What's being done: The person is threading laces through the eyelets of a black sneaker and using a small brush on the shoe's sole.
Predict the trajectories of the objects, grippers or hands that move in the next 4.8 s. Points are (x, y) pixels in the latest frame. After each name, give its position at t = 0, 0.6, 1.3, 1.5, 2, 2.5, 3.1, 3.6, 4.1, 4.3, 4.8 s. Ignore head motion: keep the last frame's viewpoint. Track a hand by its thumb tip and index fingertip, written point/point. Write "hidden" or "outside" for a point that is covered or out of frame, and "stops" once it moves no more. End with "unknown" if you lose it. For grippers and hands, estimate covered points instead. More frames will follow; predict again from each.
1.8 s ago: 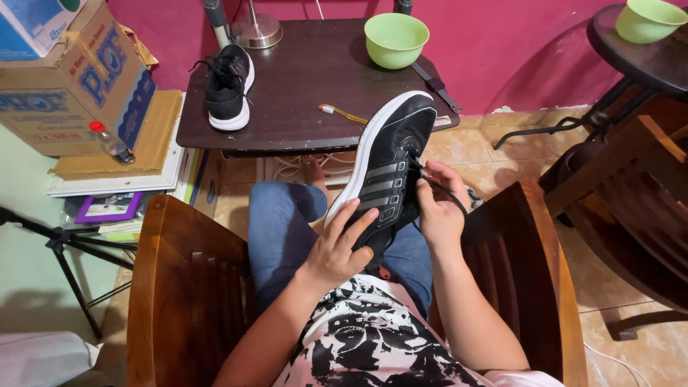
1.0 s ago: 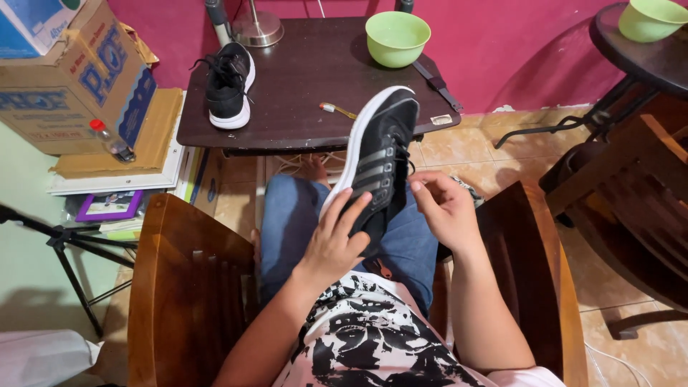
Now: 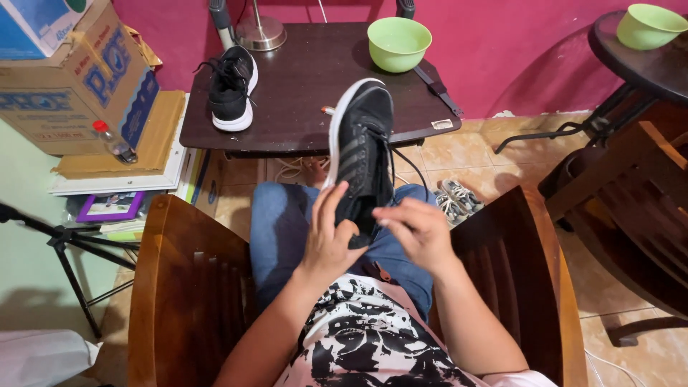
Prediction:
black sneaker with white sole: (361, 159) (266, 122) (322, 140) (311, 138) (268, 122) (311, 134) (308, 133) (323, 141) (326, 146) (319, 142) (326, 148)
black shoelace: (404, 163) (330, 185) (354, 185) (350, 190) (337, 203) (340, 173) (342, 182) (350, 189) (353, 188) (352, 188) (356, 209)
left hand: (367, 228)/(350, 229) (313, 196)/(289, 210) (335, 207)/(324, 220) (326, 203)/(317, 217) (308, 198)/(293, 223) (339, 211)/(317, 233) (334, 207)/(317, 224) (346, 217)/(323, 235) (350, 214)/(333, 226) (346, 211)/(330, 223) (346, 215)/(331, 221)
right hand: (378, 221)/(372, 215) (378, 223)/(372, 222) (358, 217)/(360, 224) (361, 231)/(360, 239) (374, 253)/(372, 260) (358, 227)/(356, 207) (357, 240)/(363, 251) (375, 234)/(375, 233) (361, 232)/(370, 222) (350, 240)/(360, 223) (364, 253)/(362, 271)

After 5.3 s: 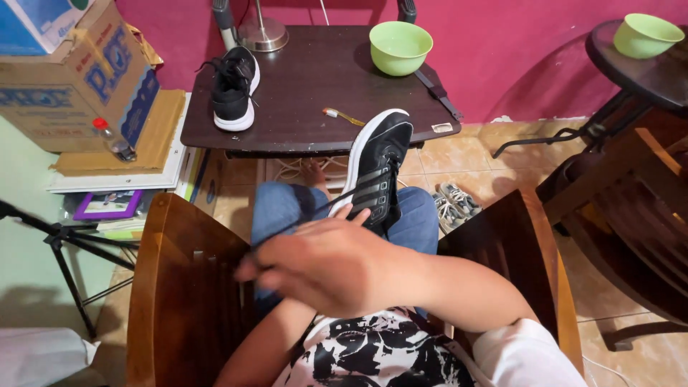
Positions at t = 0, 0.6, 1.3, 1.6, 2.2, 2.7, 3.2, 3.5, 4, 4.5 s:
black sneaker with white sole: (377, 170) (382, 187) (382, 189) (369, 183) (356, 169) stops
black shoelace: (331, 202) (392, 72) (470, 92) (453, 124) (419, 192) (424, 195) (422, 138) (421, 138) (422, 142) (423, 145)
left hand: (341, 218)/(342, 206) (378, 254)/(355, 249) (361, 238)/(348, 252) (361, 251)/(347, 244) (354, 232)/(340, 227) (352, 229)/(341, 228) (356, 235)/(344, 230) stops
right hand: (268, 288)/(255, 274) (451, 19)/(400, 14) outside unknown

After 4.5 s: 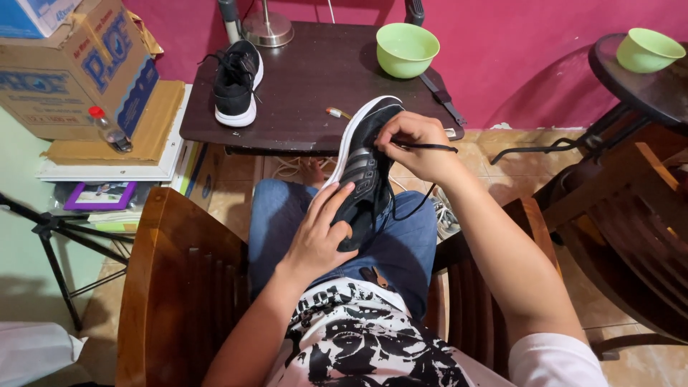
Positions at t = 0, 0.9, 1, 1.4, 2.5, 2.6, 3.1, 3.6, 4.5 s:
black sneaker with white sole: (364, 171) (363, 166) (363, 168) (360, 168) (347, 155) (344, 153) (313, 134) (270, 118) (295, 117)
black shoelace: (432, 147) (427, 152) (426, 151) (426, 161) (403, 160) (401, 158) (330, 169) (310, 188) (326, 177)
left hand: (358, 236)/(347, 229) (355, 231)/(343, 229) (356, 232)/(343, 228) (356, 231)/(342, 229) (350, 223)/(339, 224) (347, 220)/(337, 223) (333, 209)/(312, 213) (304, 194)/(284, 216) (324, 207)/(301, 228)
right hand: (379, 144)/(380, 143) (372, 142)/(377, 132) (372, 142)/(371, 132) (373, 156)/(369, 136) (361, 147)/(361, 126) (360, 152)/(361, 129) (327, 251)/(326, 230) (355, 284)/(355, 274) (332, 241)/(336, 250)

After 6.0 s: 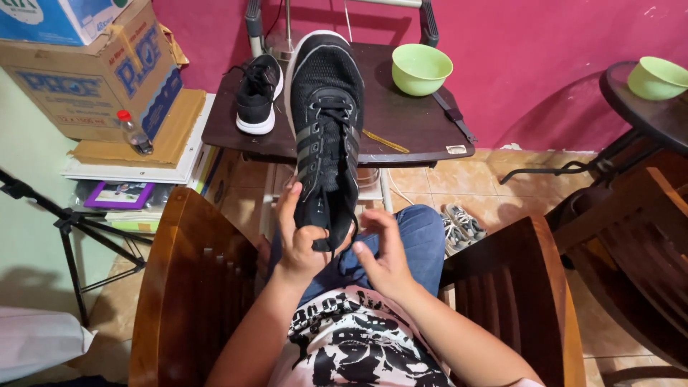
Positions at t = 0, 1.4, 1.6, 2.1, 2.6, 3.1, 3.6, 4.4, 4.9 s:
black sneaker with white sole: (325, 138) (331, 144) (329, 144) (305, 131) (309, 128) (377, 157) (383, 169) (398, 181) (394, 175)
black shoelace: (346, 193) (355, 187) (384, 163) (358, 155) (314, 165) (409, 182) (413, 189) (432, 199) (429, 194)
left hand: (344, 219)/(319, 236) (341, 215)/(327, 228) (344, 221)/(319, 232) (335, 234)/(292, 243) (319, 217)/(283, 226) (368, 242)/(337, 245) (377, 245)/(351, 246) (370, 243)/(360, 252) (365, 235)/(358, 246)
right hand: (355, 241)/(363, 218) (363, 237)/(359, 243) (461, 198)/(441, 214) (409, 194)/(414, 206) (385, 212)/(376, 244) (433, 199)/(430, 199) (419, 198)/(421, 192) (416, 199)/(421, 194) (414, 191)/(422, 188)

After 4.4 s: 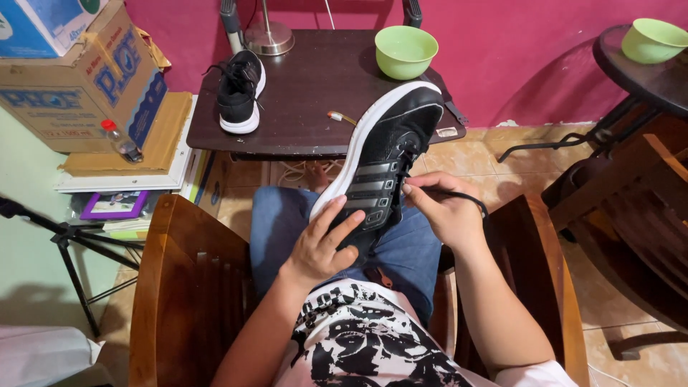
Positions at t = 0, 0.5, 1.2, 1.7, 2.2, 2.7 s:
black sneaker with white sole: (382, 170) (377, 164) (368, 175) (360, 179) (360, 180) (353, 177)
black shoelace: (419, 185) (418, 180) (406, 181) (398, 186) (396, 193) (379, 181)
left hand: (358, 236)/(348, 245) (351, 227)/(346, 239) (372, 238)/(351, 245) (369, 239)/(353, 245) (367, 237)/(352, 244) (364, 234)/(350, 239)
right hand: (403, 187)/(408, 181) (403, 178)/(410, 174) (394, 177)/(394, 171) (372, 199)/(383, 180) (381, 195)/(383, 182) (379, 199)/(387, 198)

